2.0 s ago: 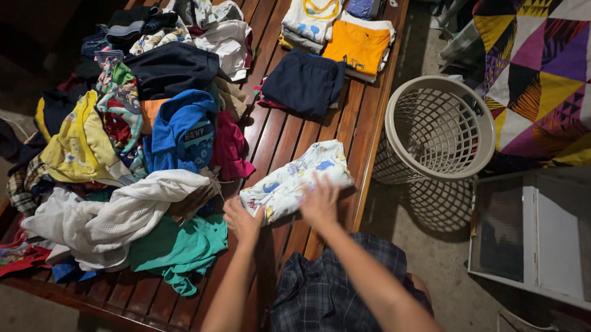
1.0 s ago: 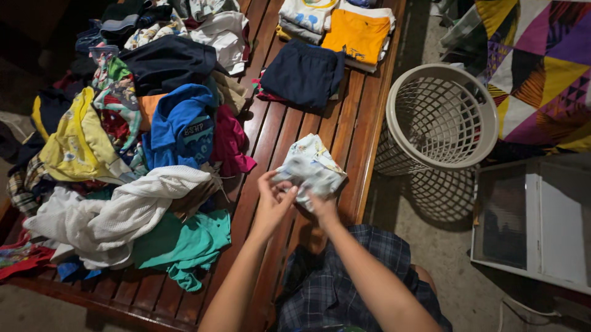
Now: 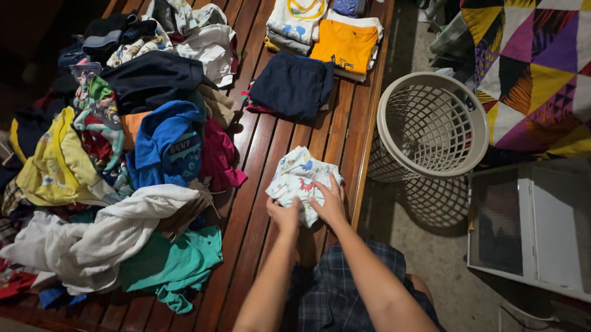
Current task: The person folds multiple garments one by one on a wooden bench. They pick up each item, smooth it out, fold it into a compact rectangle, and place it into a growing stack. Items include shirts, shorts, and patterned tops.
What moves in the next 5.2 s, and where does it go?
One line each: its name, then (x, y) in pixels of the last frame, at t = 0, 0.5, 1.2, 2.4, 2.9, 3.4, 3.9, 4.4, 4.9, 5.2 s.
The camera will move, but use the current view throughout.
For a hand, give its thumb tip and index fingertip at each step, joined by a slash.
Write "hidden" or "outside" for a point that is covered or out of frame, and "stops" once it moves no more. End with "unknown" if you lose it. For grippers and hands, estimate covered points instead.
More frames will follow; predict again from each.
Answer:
white patterned garment: (304, 183) (305, 163) (286, 69) stops
blue printed T-shirt: (166, 146) (166, 146) (166, 146) (123, 108) (203, 107) (295, 106) (287, 178) (338, 133) (238, 160) (165, 94)
left hand: (298, 198)/(273, 195) (302, 171)/(305, 161) (274, 107)/(277, 111) (93, 79)/(102, 88) unknown
right hand: (310, 199)/(317, 181) (315, 170)/(334, 155) (306, 114)/(324, 98) (295, 188)/(294, 184) (258, 175)/(263, 135) (306, 105)/(330, 64) (305, 112)/(301, 119) outside outside outside

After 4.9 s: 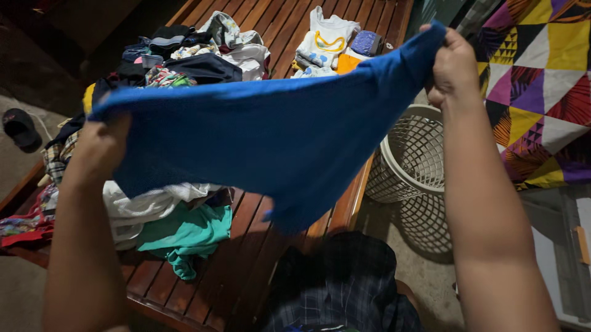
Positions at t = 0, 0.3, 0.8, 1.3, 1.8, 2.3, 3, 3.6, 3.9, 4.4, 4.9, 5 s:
blue printed T-shirt: (272, 138) (241, 76) (277, 186) (306, 176) (313, 224) (304, 182) (333, 251) (333, 251) (341, 241) (315, 241) (282, 246) (283, 244)
small orange garment: (272, 134) (272, 134) (272, 134) (272, 134) (272, 134) (272, 134) (272, 134) (306, 210) (299, 238) (268, 253) (320, 195) (317, 197)
left hand: (130, 108)/(136, 108) (82, 86)/(84, 67) (271, 259)/(277, 248) (291, 235)/(278, 212) (305, 199)/(312, 200) (247, 184)/(259, 186) (308, 230)/(297, 226) (300, 226)/(298, 222) (298, 244)/(296, 225) (264, 247)/(259, 239) (300, 200)/(300, 201) (299, 199)/(302, 197)
right hand: (430, 42)/(431, 28) (490, 13)/(487, 5) (370, 179)/(370, 170) (306, 223)/(306, 209) (333, 215)/(323, 211) (513, 208)/(478, 186) (410, 201)/(388, 212) (353, 226)/(351, 226) (295, 245)/(302, 226) (284, 241)/(281, 234) (333, 155)/(331, 153) (333, 160)/(331, 159)

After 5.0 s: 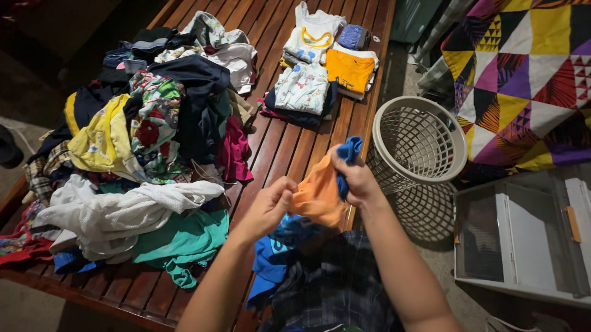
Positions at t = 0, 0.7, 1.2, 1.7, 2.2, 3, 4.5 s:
blue printed T-shirt: (284, 242) (274, 257) (301, 228) (301, 224) (325, 195) (319, 176) (297, 169)
small orange garment: (319, 194) (303, 222) (185, 179) (158, 118) stops
left hand: (299, 197)/(301, 194) (281, 226)/(280, 220) (142, 166)/(153, 167) (252, 192)/(247, 168) (295, 229)/(311, 209) (184, 139)/(183, 129) (270, 234)/(260, 228)
right hand: (331, 155)/(328, 154) (314, 178)/(317, 180) (330, 173)/(329, 176) (324, 179)/(319, 184) (407, 118)/(356, 138) (414, 73)/(413, 72) (399, 167)/(396, 162)

